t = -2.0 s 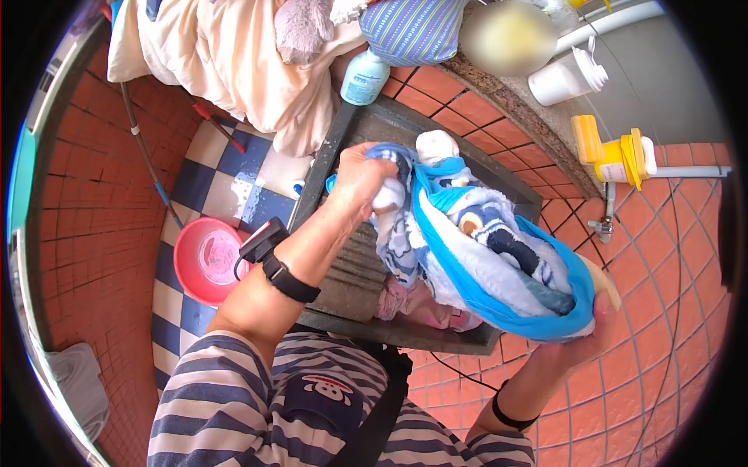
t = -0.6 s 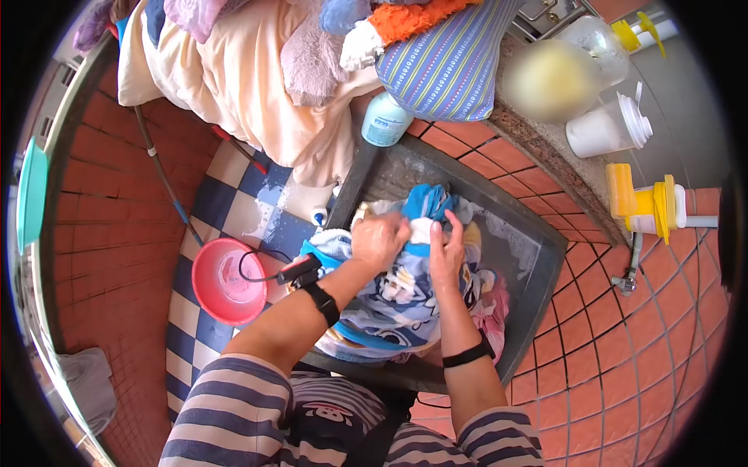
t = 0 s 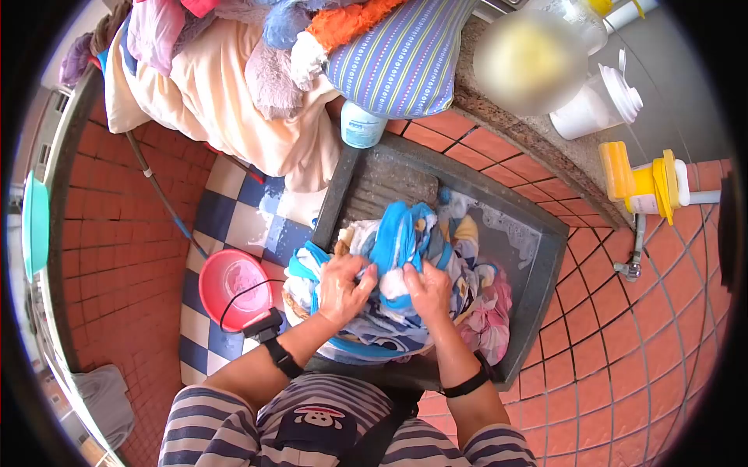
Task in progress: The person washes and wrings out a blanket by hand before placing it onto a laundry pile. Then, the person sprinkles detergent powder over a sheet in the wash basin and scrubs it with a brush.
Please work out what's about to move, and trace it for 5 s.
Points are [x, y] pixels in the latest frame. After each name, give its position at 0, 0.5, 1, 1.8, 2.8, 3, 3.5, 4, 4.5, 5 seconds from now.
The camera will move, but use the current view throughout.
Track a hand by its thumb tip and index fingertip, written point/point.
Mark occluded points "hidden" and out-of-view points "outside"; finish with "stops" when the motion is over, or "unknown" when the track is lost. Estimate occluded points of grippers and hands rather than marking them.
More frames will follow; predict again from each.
blue and white patterned fleece blanket: [383, 286] [389, 273] [374, 304] [380, 287] [378, 291] [386, 278] [400, 284] [449, 317] [556, 375] [410, 307]
left hand: [373, 266]/[364, 269] [405, 190]/[395, 177] [366, 345]/[375, 316] [377, 255]/[371, 256] [366, 311]/[358, 312] [401, 185]/[391, 192] [399, 198]/[385, 186] [366, 291]/[373, 285] [447, 373]/[470, 363] [324, 299]/[334, 283]
right hand: [406, 265]/[407, 267] [415, 200]/[424, 202] [388, 303]/[409, 281] [395, 260]/[408, 258] [382, 316]/[400, 317] [422, 188]/[424, 201] [458, 293]/[478, 295] [513, 327]/[510, 311] [643, 437]/[674, 347] [480, 318]/[491, 307]

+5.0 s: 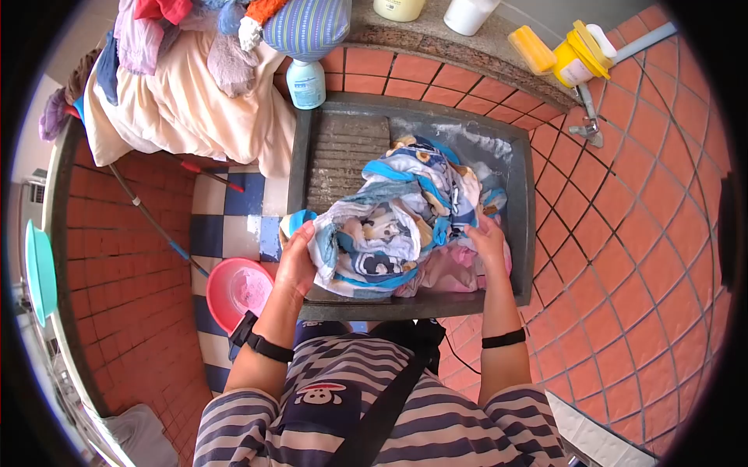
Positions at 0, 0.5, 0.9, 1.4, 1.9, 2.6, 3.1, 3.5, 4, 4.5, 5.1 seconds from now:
blue and white patterned fleece blanket: [392, 222] [384, 226] [421, 253] [405, 232] [395, 220] [410, 262] [483, 268] [442, 235] [517, 288] [393, 240] [399, 249]
left hand: [306, 224]/[315, 217] [312, 244]/[298, 221] [293, 218]/[295, 200] [339, 234]/[292, 207] [352, 252]/[336, 252] [275, 202]/[264, 192] [490, 310]/[470, 229] [411, 215]/[410, 203] [462, 179]/[459, 133] [261, 206]/[283, 201] [279, 216]/[285, 212]
right hand: [465, 223]/[474, 213] [438, 219]/[436, 220] [600, 230]/[582, 217] [513, 234]/[501, 211] [430, 249]/[425, 249] [519, 235]/[531, 232] [569, 245]/[573, 217] [498, 250]/[500, 212] [453, 288]/[478, 240] [393, 307]/[412, 256] [485, 217]/[479, 210]

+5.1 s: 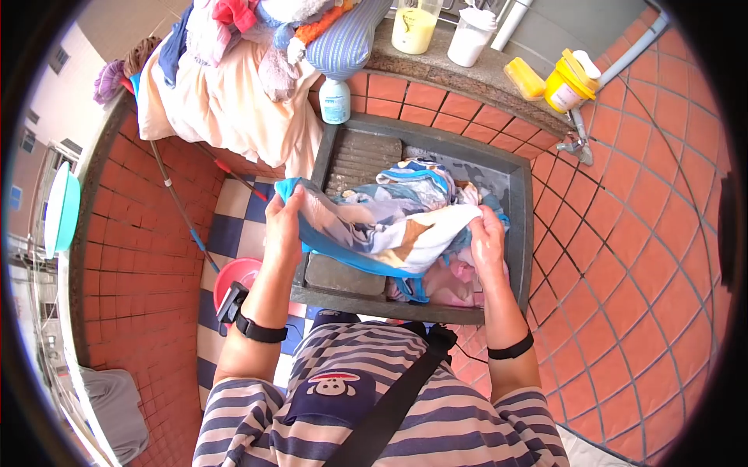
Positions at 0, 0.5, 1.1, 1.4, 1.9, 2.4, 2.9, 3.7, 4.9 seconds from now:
blue and white patterned fleece blanket: [392, 228] [397, 212] [401, 206] [406, 207] [407, 218] [416, 213] [418, 204] [419, 203] [434, 203]
left hand: [298, 184]/[303, 184] [324, 188]/[323, 187] [346, 242]/[335, 231] [381, 246]/[359, 227] [354, 240]/[344, 228] [359, 228]/[358, 220] [358, 208]/[361, 197] [338, 246]/[333, 224] [450, 270]/[455, 265]
right hand: [471, 212]/[467, 208] [434, 181]/[442, 157] [424, 223]/[427, 219] [414, 208]/[416, 216] [433, 346]/[441, 338] [381, 444]/[386, 444] [418, 393]/[416, 398] [420, 188]/[418, 175] [427, 202]/[422, 198]

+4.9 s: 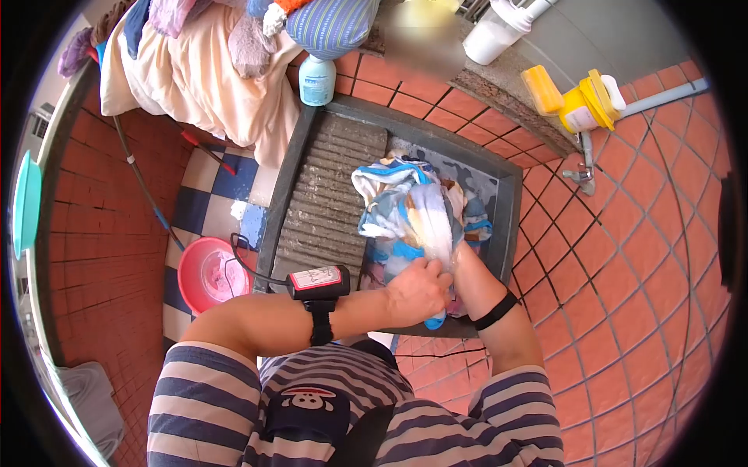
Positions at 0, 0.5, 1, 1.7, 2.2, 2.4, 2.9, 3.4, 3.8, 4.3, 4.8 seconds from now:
blue and white patterned fleece blanket: [418, 216] [417, 226] [421, 239] [424, 236] [413, 236] [414, 235] [415, 256] [426, 251] [396, 289] [316, 269] [310, 218]
left hand: [429, 301]/[435, 295] [402, 312]/[408, 306] [360, 248]/[375, 249] [458, 309]/[478, 292] [459, 339]/[458, 332] [449, 336]/[447, 327] [367, 259]/[353, 257] [419, 255]/[412, 248] [520, 453]/[529, 374] [263, 448]/[273, 368] [214, 357]/[241, 310]
right hand: [409, 208]/[404, 201] [419, 214]/[415, 207] [419, 231]/[428, 209] [432, 235]/[427, 224] [401, 242]/[406, 230] [416, 224]/[411, 216] [424, 242]/[410, 235] [439, 282]/[432, 260] [400, 275]/[453, 236] [497, 162]/[501, 158] [444, 199]/[462, 205]

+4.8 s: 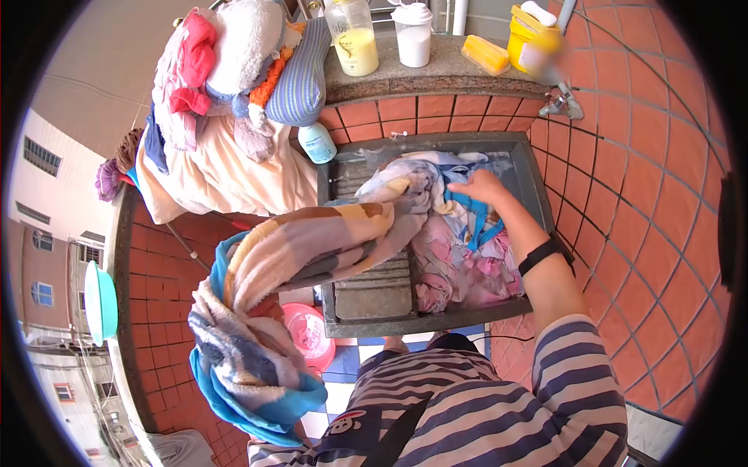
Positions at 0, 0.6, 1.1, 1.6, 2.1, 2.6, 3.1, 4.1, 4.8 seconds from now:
blue and white patterned fleece blanket: [333, 239] [324, 258] [388, 226] [386, 235] [380, 244] [375, 219] [381, 212] [389, 205] [388, 220]
left hand: [271, 342]/[291, 311] [241, 338]/[277, 311] [368, 321]/[347, 285] [310, 316]/[336, 343] [334, 336]/[346, 329] [371, 285]/[352, 265] [414, 298]/[420, 272] [444, 285]/[459, 264] [355, 315]/[330, 303]
right hand: [449, 189]/[472, 188] [376, 184]/[344, 182] [385, 220]/[396, 207] [379, 223]/[387, 217] [365, 257]/[358, 228] [348, 240]/[351, 238] [341, 236]/[350, 239] [346, 237]/[355, 238] [337, 297]/[340, 296]

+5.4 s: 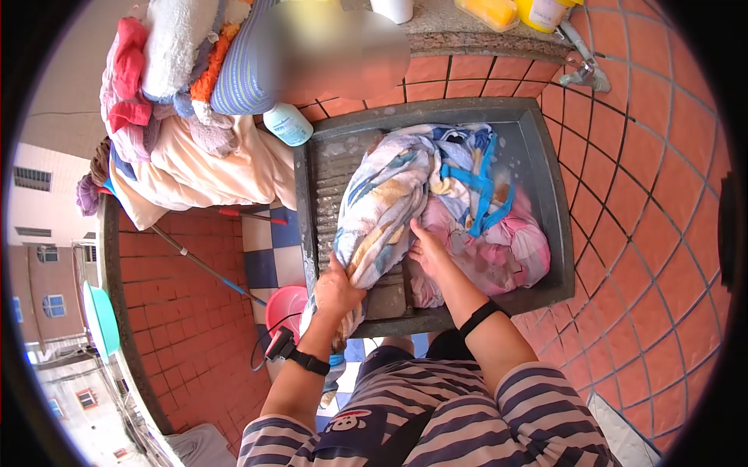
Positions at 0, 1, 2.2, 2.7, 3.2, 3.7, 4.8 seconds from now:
blue and white patterned fleece blanket: [386, 204] [368, 211] [364, 250] [332, 248] [349, 219] [356, 226] [346, 259]
left hand: [360, 287]/[325, 248] [311, 302]/[298, 269] [330, 305]/[347, 281] [324, 281]/[304, 259] [350, 198]/[346, 176] [344, 155]/[341, 154] [357, 297]/[348, 285]
right hand: [412, 217]/[408, 228] [344, 160]/[321, 176] [402, 191]/[399, 191] [349, 299]/[332, 257] [359, 201]/[363, 188] [354, 158]/[358, 134] [371, 313]/[375, 300]

